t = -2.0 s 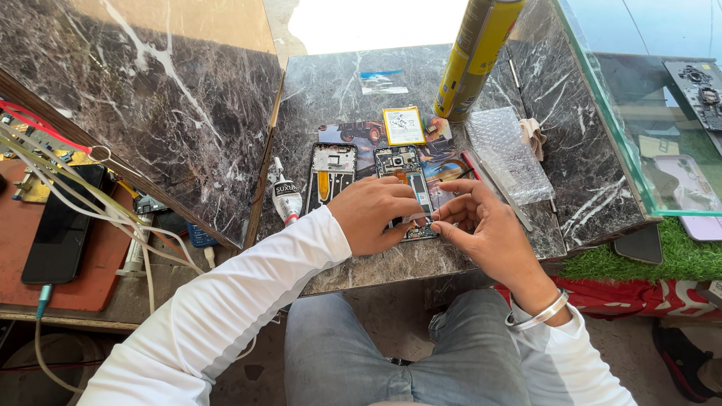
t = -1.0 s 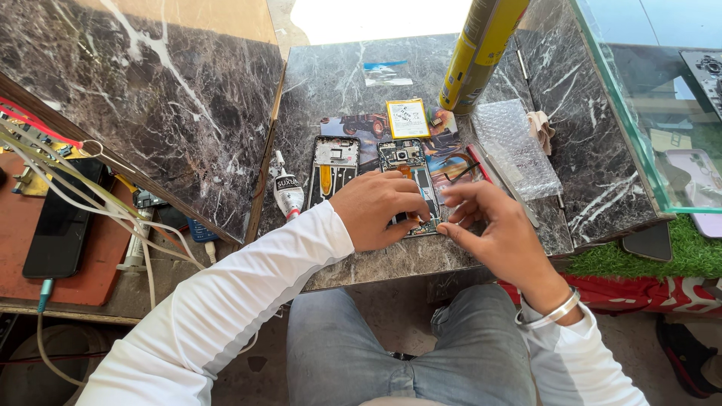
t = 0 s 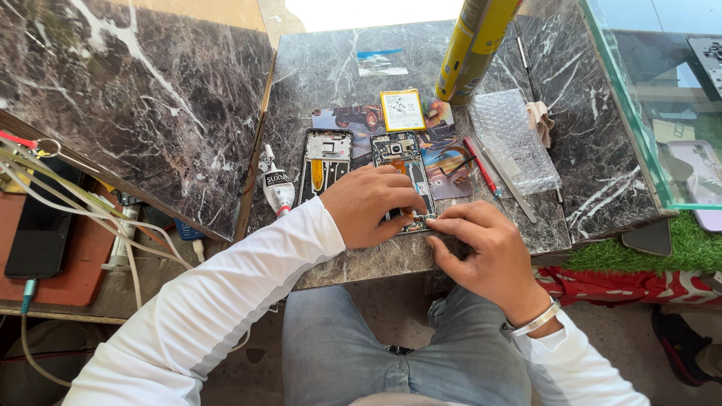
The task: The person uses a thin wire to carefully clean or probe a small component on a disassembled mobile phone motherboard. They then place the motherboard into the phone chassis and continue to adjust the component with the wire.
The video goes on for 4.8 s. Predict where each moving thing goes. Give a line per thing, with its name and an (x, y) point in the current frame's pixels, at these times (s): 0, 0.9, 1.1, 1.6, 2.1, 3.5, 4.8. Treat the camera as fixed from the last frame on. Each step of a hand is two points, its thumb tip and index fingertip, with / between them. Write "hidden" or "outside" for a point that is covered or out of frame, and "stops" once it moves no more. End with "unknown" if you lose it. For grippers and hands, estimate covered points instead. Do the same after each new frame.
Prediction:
thin wire: hidden hidden hidden (431, 207) (429, 200) (423, 195) (419, 197)
left hand: (408, 223)/(417, 213) (405, 234)/(409, 228) (403, 234)/(409, 232) (405, 237)/(408, 227) (403, 241)/(406, 234) stops
right hand: (434, 242)/(433, 224) (445, 217)/(443, 201) (443, 211)/(446, 182) (439, 222)/(438, 209) (432, 207)/(437, 198) (427, 202)/(432, 181) (422, 217)/(423, 193)

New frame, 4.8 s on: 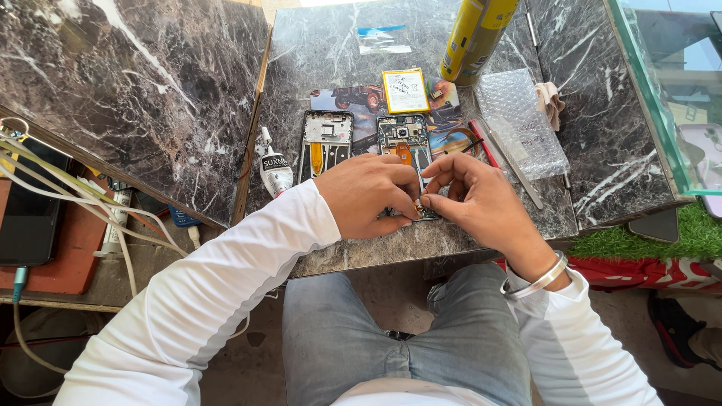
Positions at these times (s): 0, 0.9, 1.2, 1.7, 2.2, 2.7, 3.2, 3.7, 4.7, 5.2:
left hand: (403, 227)/(407, 222) (405, 229)/(408, 222) (403, 229)/(408, 220) (404, 228)/(410, 215) (404, 230)/(411, 218) (406, 230)/(407, 221) (406, 228)/(409, 221) (405, 229)/(408, 222) (407, 229)/(424, 209) (404, 229)/(415, 216)
right hand: (424, 203)/(426, 178) (436, 190)/(438, 170) (447, 188)/(453, 171) (450, 187)/(458, 178) (445, 215)/(441, 195) (443, 217)/(442, 202) (443, 221)/(440, 203) (446, 221)/(447, 202) (446, 227)/(436, 211) (445, 228)/(435, 211)

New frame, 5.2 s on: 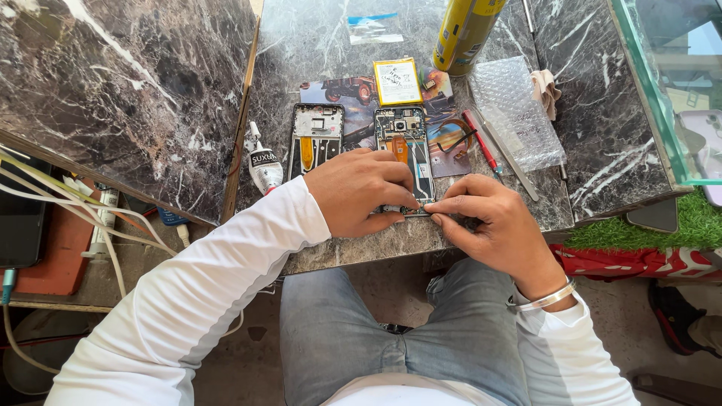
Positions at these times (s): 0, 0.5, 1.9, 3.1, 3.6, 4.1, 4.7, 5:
left hand: (399, 223)/(410, 210) (401, 223)/(411, 207) (410, 201)/(413, 196) (407, 202)/(413, 196) (404, 203)/(411, 196) stops

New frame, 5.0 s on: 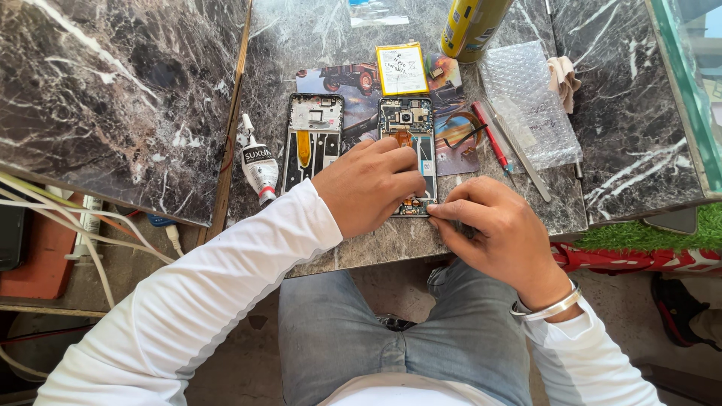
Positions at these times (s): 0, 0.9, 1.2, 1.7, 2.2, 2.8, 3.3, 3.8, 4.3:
left hand: (403, 201)/(411, 192) (408, 239)/(404, 221) (409, 239)/(403, 221) (410, 233)/(403, 217) (413, 223)/(406, 205) (418, 219)/(411, 199) (419, 219)/(413, 198) (416, 220)/(408, 201) (409, 226)/(406, 201)
right hand: (437, 225)/(435, 208) (437, 234)/(434, 217) (436, 233)/(433, 218) (437, 224)/(436, 210) (438, 215)/(436, 201) stops

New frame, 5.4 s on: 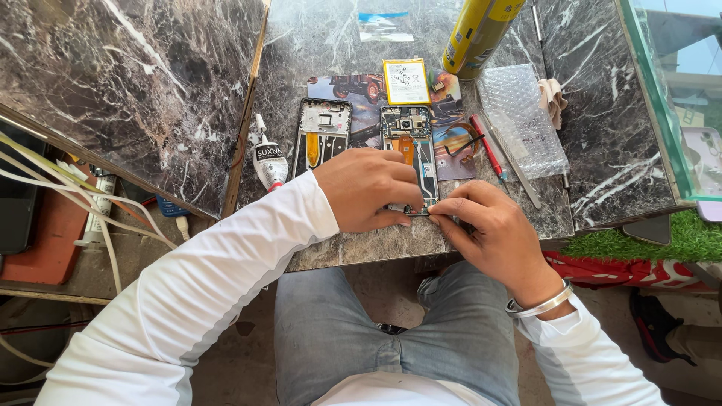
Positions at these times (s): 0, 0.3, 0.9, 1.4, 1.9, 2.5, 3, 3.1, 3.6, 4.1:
small green circuit board: (419, 210) (419, 210) (411, 206) (405, 199) (403, 198) (402, 198) (407, 203) (410, 204) (414, 207) (416, 205)
left hand: (406, 228)/(411, 210) (406, 229)/(407, 212) (401, 205)/(399, 197) (393, 197)/(389, 190) (394, 198)/(388, 189) (395, 198)/(394, 186) (391, 224)/(386, 210) (394, 226)/(386, 213) (400, 228)/(397, 214) (400, 225)/(398, 213)
right hand: (434, 221)/(437, 208) (432, 220)/(434, 208) (423, 221)/(424, 206) (417, 214)/(419, 201) (416, 213)/(418, 201) (415, 213)/(418, 200) (419, 216)/(422, 205) (423, 218)/(425, 206) (437, 225)/(423, 215) (432, 221)/(431, 205)

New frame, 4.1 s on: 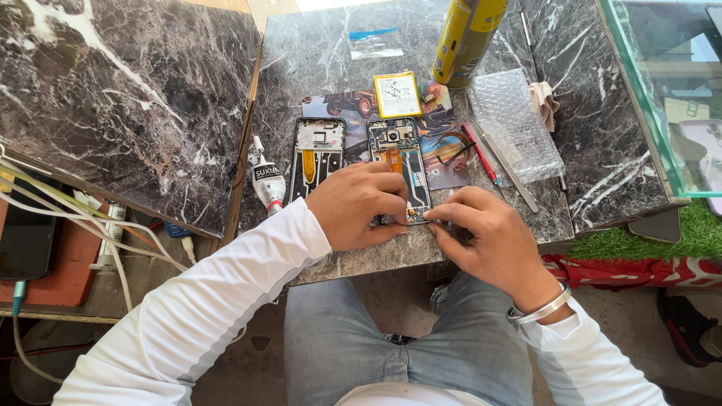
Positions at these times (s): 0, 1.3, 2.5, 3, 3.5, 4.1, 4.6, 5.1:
left hand: (401, 235)/(398, 223) (405, 233)/(400, 221) (407, 231)/(400, 219) (405, 231)/(401, 219) (404, 231)/(412, 221) (405, 230)/(415, 220) stops
right hand: (433, 229)/(431, 213) (438, 212)/(452, 196) (437, 208)/(453, 194) (434, 208)/(451, 194) (431, 210)/(449, 189) (434, 209)/(452, 193) (431, 208)/(449, 191) (436, 205)/(448, 183)

